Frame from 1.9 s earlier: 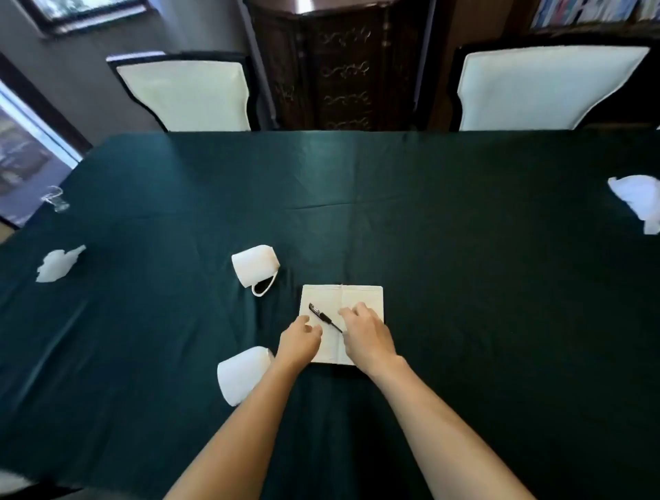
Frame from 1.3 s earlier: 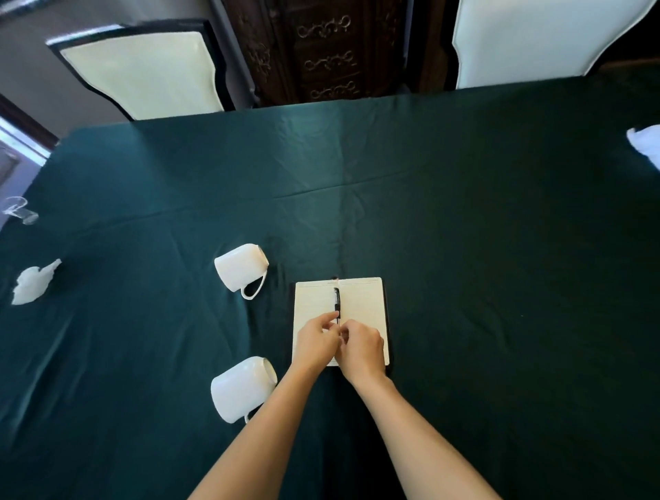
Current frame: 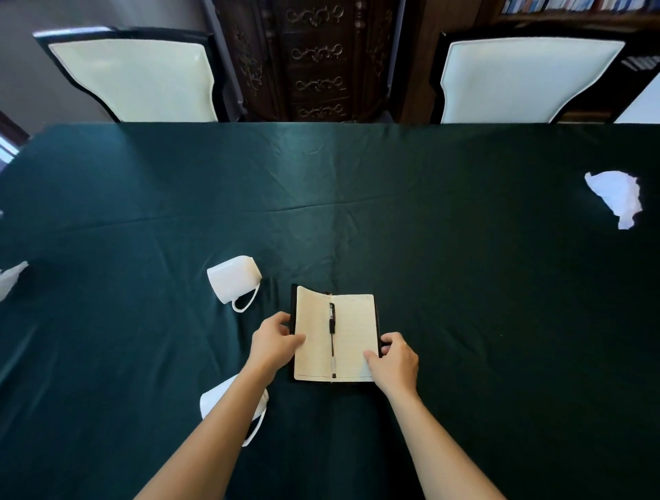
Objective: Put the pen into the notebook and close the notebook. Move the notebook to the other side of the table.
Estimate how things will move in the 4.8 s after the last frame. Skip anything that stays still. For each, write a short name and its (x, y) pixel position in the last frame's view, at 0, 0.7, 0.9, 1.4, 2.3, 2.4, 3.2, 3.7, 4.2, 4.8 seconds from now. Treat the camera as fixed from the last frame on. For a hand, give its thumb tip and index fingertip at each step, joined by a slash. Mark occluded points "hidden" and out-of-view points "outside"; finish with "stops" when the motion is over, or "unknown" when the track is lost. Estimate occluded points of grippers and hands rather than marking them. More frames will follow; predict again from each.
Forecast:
brown leather notebook: (334, 336) (356, 334) (359, 334) (358, 336) (374, 332) (371, 353) hidden hidden hidden hidden
left hand: (301, 335)/(295, 321) (374, 340)/(361, 328) (381, 340)/(365, 328) (360, 343)/(321, 329) (352, 304)/(344, 289) (334, 275)/(325, 245) unknown
right hand: (367, 350)/(383, 338) (377, 349)/(381, 346) (384, 345)/(382, 346) (374, 330)/(383, 343) (385, 334)/(381, 323) (384, 356)/(381, 341) unknown

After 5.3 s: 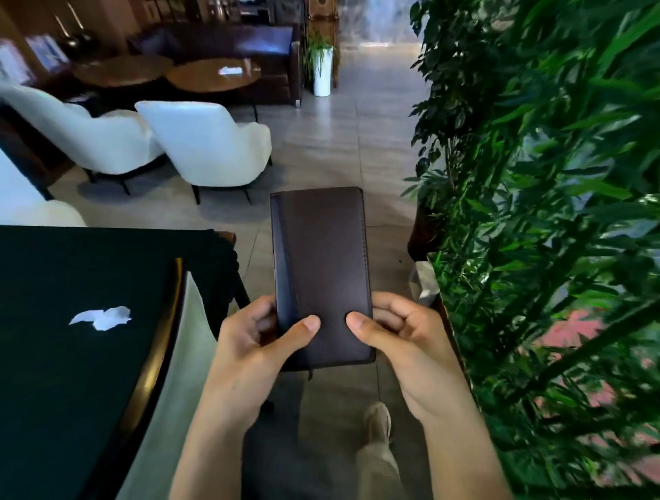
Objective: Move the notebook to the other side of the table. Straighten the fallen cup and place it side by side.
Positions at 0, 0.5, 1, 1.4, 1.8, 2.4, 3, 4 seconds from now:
brown leather notebook: (323, 278) (336, 166) (263, 145) (181, 151) (152, 212) (158, 245) (155, 239) (183, 209)
left hand: (310, 318)/(311, 298) (341, 177)/(339, 167) (270, 153)/(265, 153) (190, 159)/(185, 163) (170, 229)/(161, 232) (175, 260)/(168, 268) (173, 255)/(156, 260) (162, 417)/outside
right hand: (351, 317)/(349, 298) (363, 179)/(364, 166) (288, 158)/(283, 145) (205, 159)/(196, 154) (173, 218)/(171, 221) (176, 252)/(183, 251) (173, 253)/(148, 246) (125, 391)/(33, 394)

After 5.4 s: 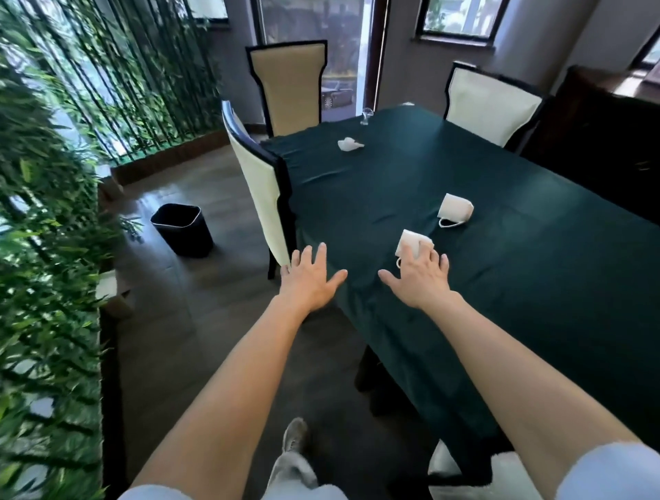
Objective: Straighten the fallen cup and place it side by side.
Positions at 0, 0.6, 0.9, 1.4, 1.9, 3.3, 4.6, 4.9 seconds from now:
white mug: (414, 244) (414, 244) (414, 244) (414, 244) (413, 247) (373, 218) stops
left hand: (343, 270)/(319, 242) (337, 233)/(333, 242) (362, 227)/(361, 240) (391, 217)/(388, 227) (411, 225)/(411, 238) (363, 209)/(374, 208) (445, 192)/(442, 203) (448, 191)/(447, 201)
right hand: (381, 270)/(405, 247) (391, 263)/(412, 248) (395, 254)/(418, 240) (402, 252)/(430, 241) (391, 245)/(436, 244) (372, 224)/(380, 216) (440, 204)/(476, 206) (444, 198)/(476, 203)

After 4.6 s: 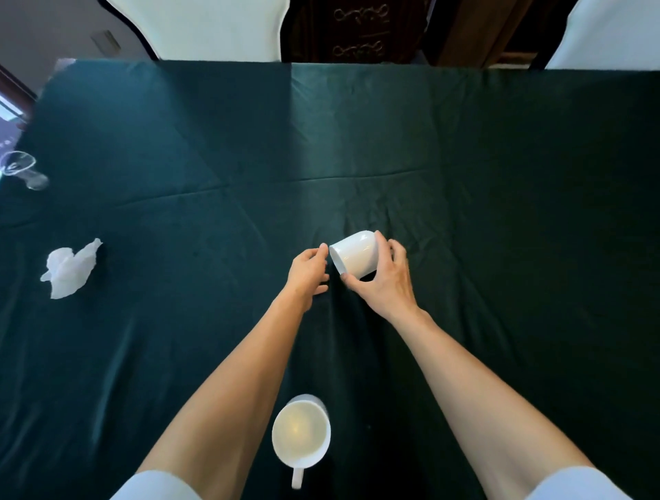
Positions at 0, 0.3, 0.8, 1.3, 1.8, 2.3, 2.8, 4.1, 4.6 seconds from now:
white mug: (301, 431) (301, 431) (301, 431) (301, 431) (301, 431) (301, 431) (301, 431) outside hidden
white mug: (355, 254) (356, 255) (339, 281) (363, 387) (384, 432) (385, 435) (386, 434) outside hidden
left hand: (323, 244)/(325, 252) (329, 244)/(335, 252) (313, 284)/(324, 270) (331, 405)/(338, 372) (365, 452)/(357, 413) (373, 462)/(365, 425) (278, 492)/(275, 478) unknown
right hand: (344, 278)/(380, 235) (346, 272)/(379, 232) (353, 287)/(350, 282) (384, 404)/(369, 374) (409, 442)/(393, 430) (406, 442)/(394, 424) (407, 476)/(409, 465) outside unknown

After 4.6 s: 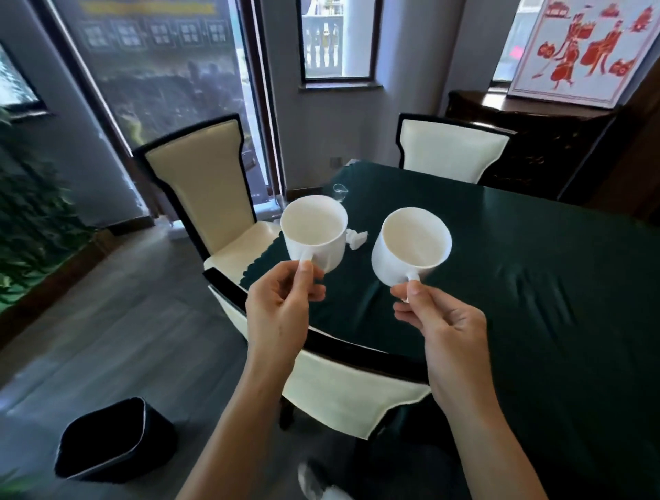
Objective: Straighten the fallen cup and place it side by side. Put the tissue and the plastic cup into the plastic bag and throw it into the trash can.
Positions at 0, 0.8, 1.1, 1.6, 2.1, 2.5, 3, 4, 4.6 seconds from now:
white mug: (315, 232) (268, 220) (275, 244) (275, 256) (272, 265) stops
white mug: (411, 246) (321, 229) (312, 254) (305, 266) (302, 270) (304, 275) stops
crumpled white tissue: (356, 239) (356, 239) (356, 239) (356, 239) (356, 239) (356, 239) (349, 242) (319, 233) (300, 195)
clear plastic cup: (339, 193) (339, 193) (339, 193) (339, 193) (339, 193) (339, 193) (339, 193) (335, 199) (337, 173)
left hand: (304, 262)/(324, 273) (255, 218)/(259, 224) (266, 244)/(269, 249) (267, 266)/(272, 271) (260, 280)/(264, 282) (263, 241)/(265, 244) (322, 225)/(327, 223) (316, 226)/(313, 235) (297, 195)/(300, 196)
right hand: (415, 284)/(397, 287) (319, 237)/(309, 244) (309, 257)/(302, 265) (295, 277)/(287, 279) (287, 285)/(284, 285) (337, 268)/(336, 267) (355, 234)/(352, 235) (338, 196)/(341, 193) (331, 173)/(343, 161)

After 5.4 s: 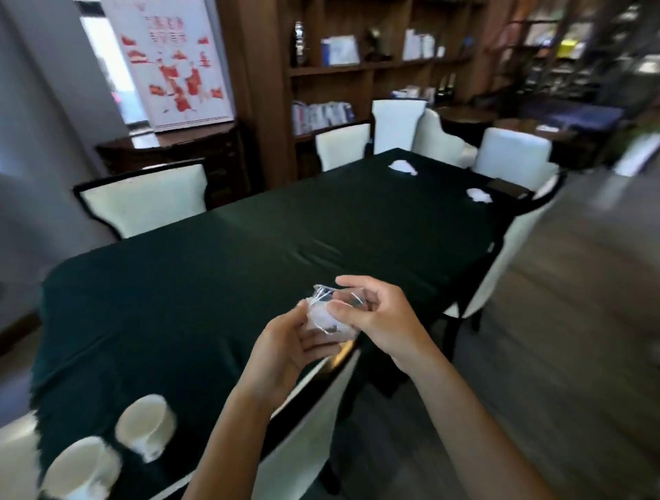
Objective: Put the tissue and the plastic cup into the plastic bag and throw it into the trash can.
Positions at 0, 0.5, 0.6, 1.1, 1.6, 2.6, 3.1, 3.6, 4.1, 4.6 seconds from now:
crumpled white tissue: (328, 318) (581, 289) (597, 285) (614, 223) (631, 187) (612, 148) (533, 144) (502, 154) (483, 168) (459, 163)
clear plastic cup: (334, 309) (582, 287) (597, 281) (613, 219) (631, 183) (610, 144) (529, 139) (499, 152) (480, 165) (458, 160)
crumpled white tissue: (478, 195) (478, 195) (478, 195) (478, 195) (478, 195) (478, 195) (478, 195) (478, 195) (484, 188) (462, 161)
left hand: (308, 304)/(340, 309) (565, 275)/(589, 286) (577, 269)/(603, 281) (613, 209)/(614, 223) (627, 176)/(628, 188) (608, 141)/(612, 144) (523, 143)/(532, 143) (494, 153)/(500, 155) (477, 166)/(480, 169) (458, 162)/(462, 164)
right hand: (328, 307)/(334, 279) (586, 289)/(580, 269) (607, 285)/(603, 266) (613, 226)/(622, 213) (642, 179)/(641, 180) (615, 145)/(611, 142) (548, 150)/(545, 149) (490, 189)/(484, 188) (488, 187)/(488, 187) (461, 160)/(460, 161)

